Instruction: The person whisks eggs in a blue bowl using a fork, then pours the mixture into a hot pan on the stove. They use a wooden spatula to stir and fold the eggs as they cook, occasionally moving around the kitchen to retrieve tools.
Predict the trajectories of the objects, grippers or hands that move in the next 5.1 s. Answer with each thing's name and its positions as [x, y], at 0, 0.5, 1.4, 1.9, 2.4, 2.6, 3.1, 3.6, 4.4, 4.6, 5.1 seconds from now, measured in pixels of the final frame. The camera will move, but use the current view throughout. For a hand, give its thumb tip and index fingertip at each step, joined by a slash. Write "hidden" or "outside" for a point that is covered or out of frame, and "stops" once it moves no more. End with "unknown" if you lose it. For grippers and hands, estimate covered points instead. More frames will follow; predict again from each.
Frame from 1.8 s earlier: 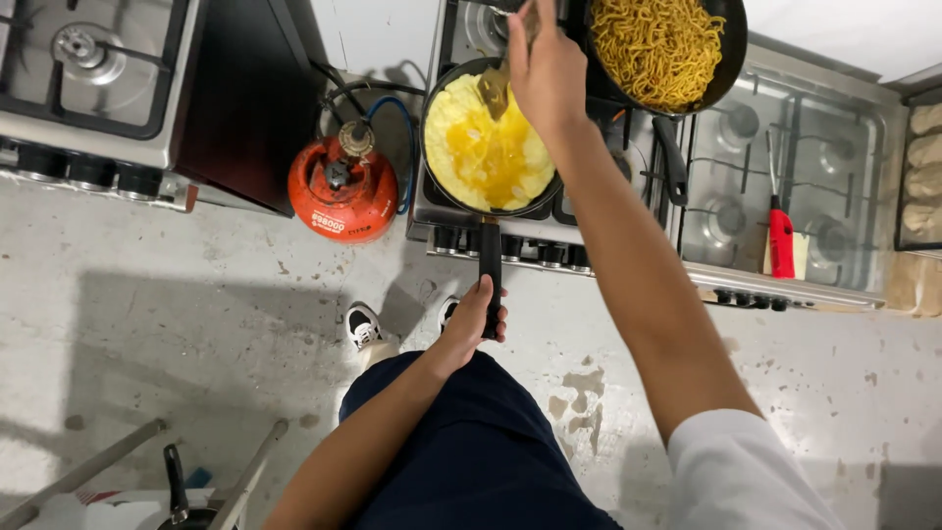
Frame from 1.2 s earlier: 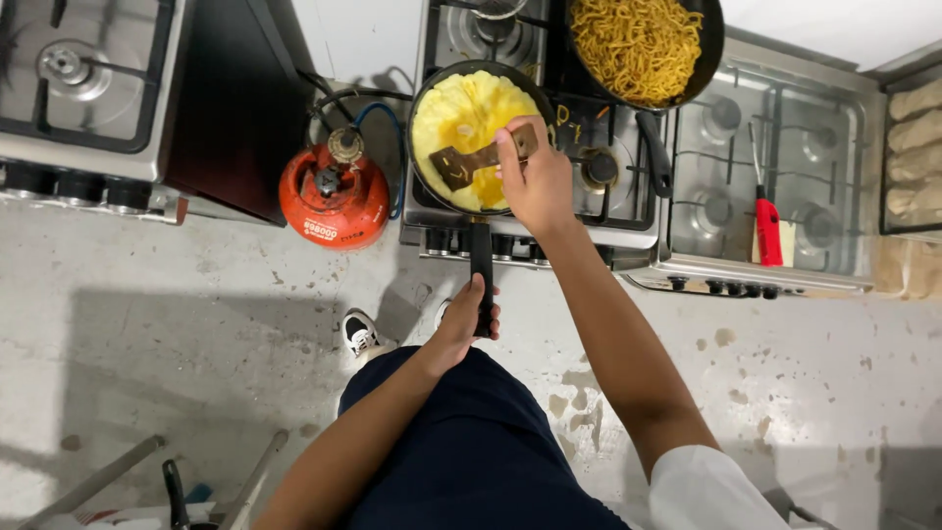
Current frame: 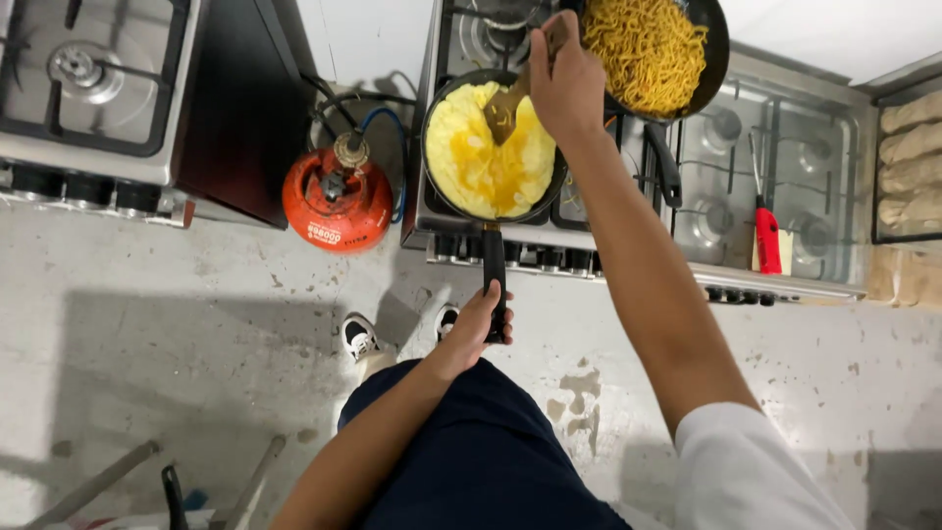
wooden spatula: [524, 81] [513, 76] [504, 81] [520, 75] [530, 108] [547, 128] [539, 166] [573, 179] [672, 178] [686, 174] [684, 173]
black frying pan with omelette: [492, 149] [493, 148] [494, 155] [495, 149] [493, 144] [494, 147] [495, 149] [491, 147] [527, 149] [530, 158] [531, 164]
left hand: [494, 283]/[510, 299] [494, 285]/[509, 302] [494, 285]/[509, 302] [494, 281]/[510, 298] [493, 280]/[510, 297] [494, 280]/[511, 299] [492, 280]/[509, 298] [483, 273]/[491, 300] [505, 281]/[504, 320] [514, 285]/[516, 321] [521, 291]/[525, 321]
right hand: [540, 40]/[547, 37] [521, 48]/[530, 26] [514, 22]/[528, 8] [540, 28]/[553, 25] [552, 75]/[560, 78] [572, 90]/[578, 95] [564, 136]/[572, 139] [633, 199]/[638, 191] [753, 218]/[752, 209] [770, 204]/[765, 196] [760, 198]/[757, 187]

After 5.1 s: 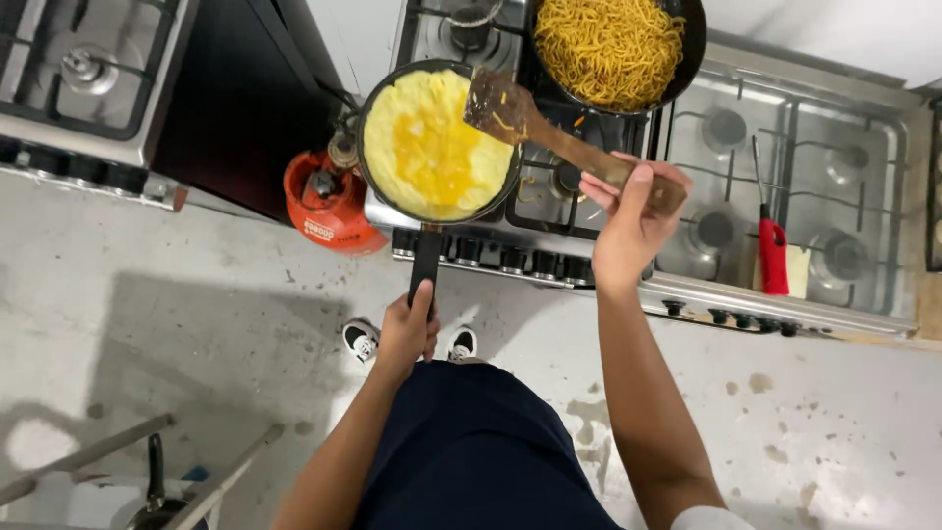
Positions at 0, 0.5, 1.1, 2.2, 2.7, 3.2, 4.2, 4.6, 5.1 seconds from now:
wooden spatula: [567, 144] [564, 150] [565, 145] [584, 122] [544, 135] [506, 133] [523, 189] [542, 190] [512, 224]
left hand: [428, 275]/[434, 308] [421, 275]/[426, 308] [411, 278]/[412, 306] [417, 267]/[420, 303] [419, 269]/[421, 310] [416, 262]/[422, 292] [298, 331]/[306, 334] [295, 458]/[296, 445] outside/[375, 529]
right hand: [646, 172]/[652, 162] [645, 176]/[650, 169] [658, 181]/[662, 176] [677, 169]/[682, 166] [623, 160]/[632, 157] [552, 208]/[551, 204] [551, 249]/[553, 238] [585, 248]/[584, 241] [538, 274]/[537, 245]

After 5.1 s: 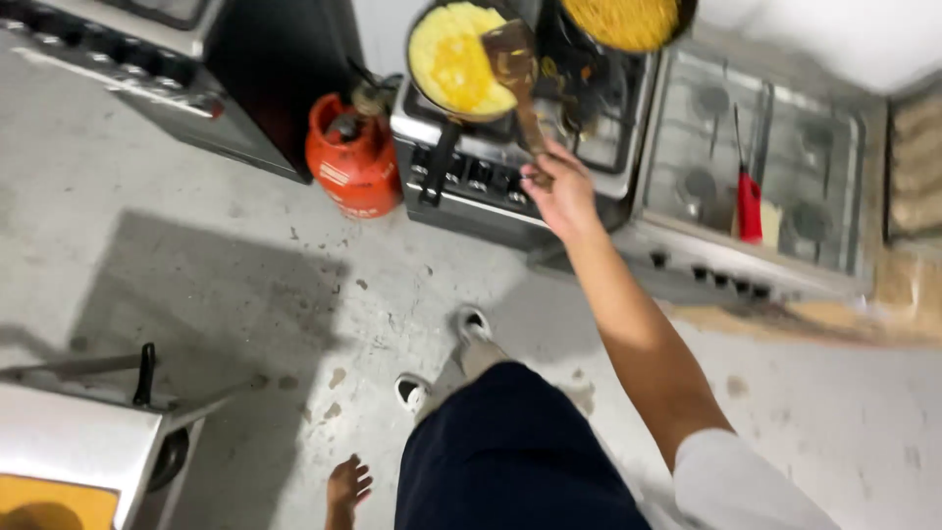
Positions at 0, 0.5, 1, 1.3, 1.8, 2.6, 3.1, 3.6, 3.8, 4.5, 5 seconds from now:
wooden spatula: [525, 106] [635, 187] [691, 350] outside outside outside outside hidden hidden hidden hidden
left hand: [353, 452]/[358, 454] [409, 478]/[410, 478] [463, 460]/[413, 480] outside outside outside outside outside outside outside outside
right hand: [544, 159]/[544, 138] [556, 151]/[557, 122] [562, 139]/[563, 121] [535, 185]/[528, 170] [344, 391]/[335, 380] outside outside outside outside outside outside

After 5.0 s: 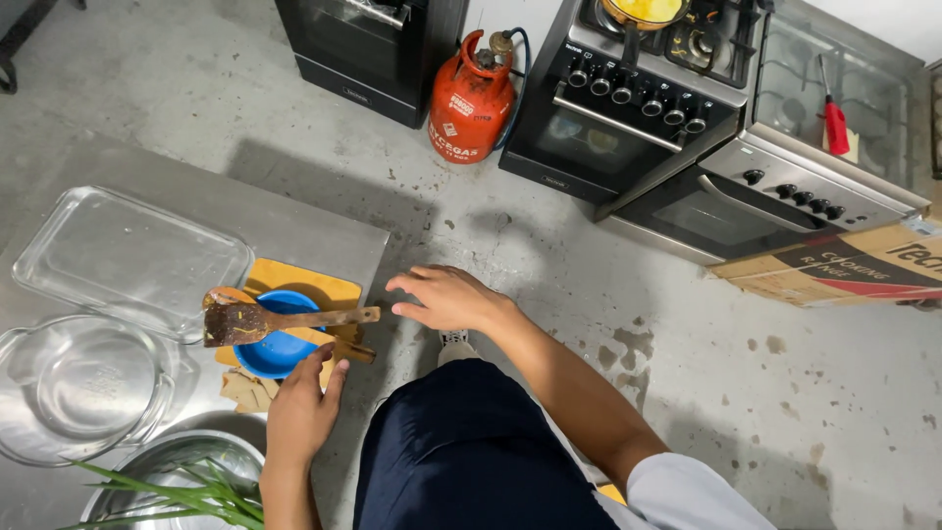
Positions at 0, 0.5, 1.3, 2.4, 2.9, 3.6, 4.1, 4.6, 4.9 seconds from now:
wooden spatula: [290, 319] [290, 319] [290, 319] [290, 319] [290, 319] [290, 319] [290, 319] [290, 319] [569, 240]
left hand: [343, 363]/[329, 346] [358, 332]/[321, 297] [379, 313]/[325, 264] outside outside [536, 284]/[497, 196] [792, 392]/[827, 331] [644, 319]/[619, 304] [577, 281]/[539, 271]
right hand: [397, 311]/[392, 288] [422, 299]/[416, 275] [436, 287]/[435, 260] outside outside [632, 265]/[679, 199] [838, 426]/[873, 413] [800, 363]/[797, 334] [762, 363]/[748, 328]

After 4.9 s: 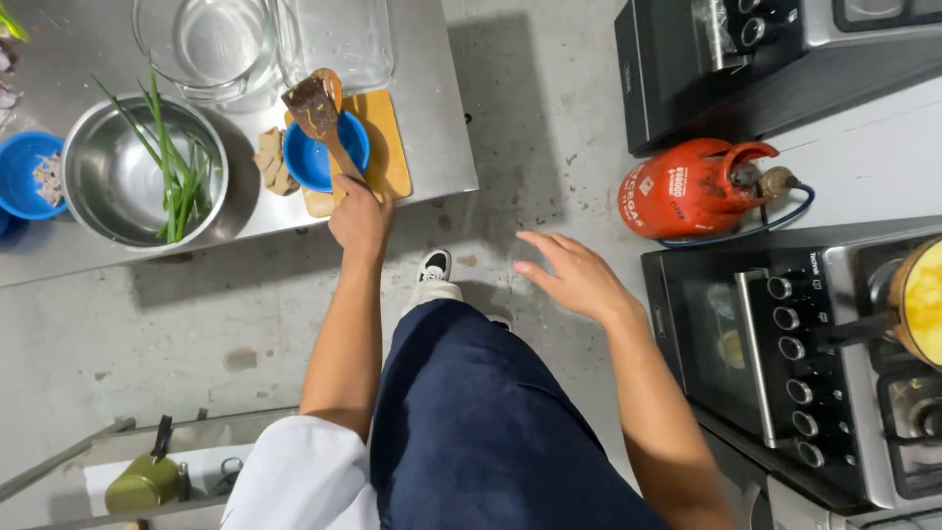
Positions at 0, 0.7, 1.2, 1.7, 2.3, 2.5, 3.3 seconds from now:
wooden spatula: [336, 144] [898, 319] outside outside outside outside outside
black frying pan with omelette: [924, 302] [924, 302] outside outside outside outside outside
left hand: [387, 196]/[341, 185] [781, 359]/[802, 312] [862, 334]/[832, 337] [866, 334]/[844, 347] [883, 335]/[861, 348] [889, 334]/[867, 347] [881, 334]/[858, 347]
right hand: [522, 270]/[526, 235] [804, 341]/[786, 332] outside outside outside outside outside

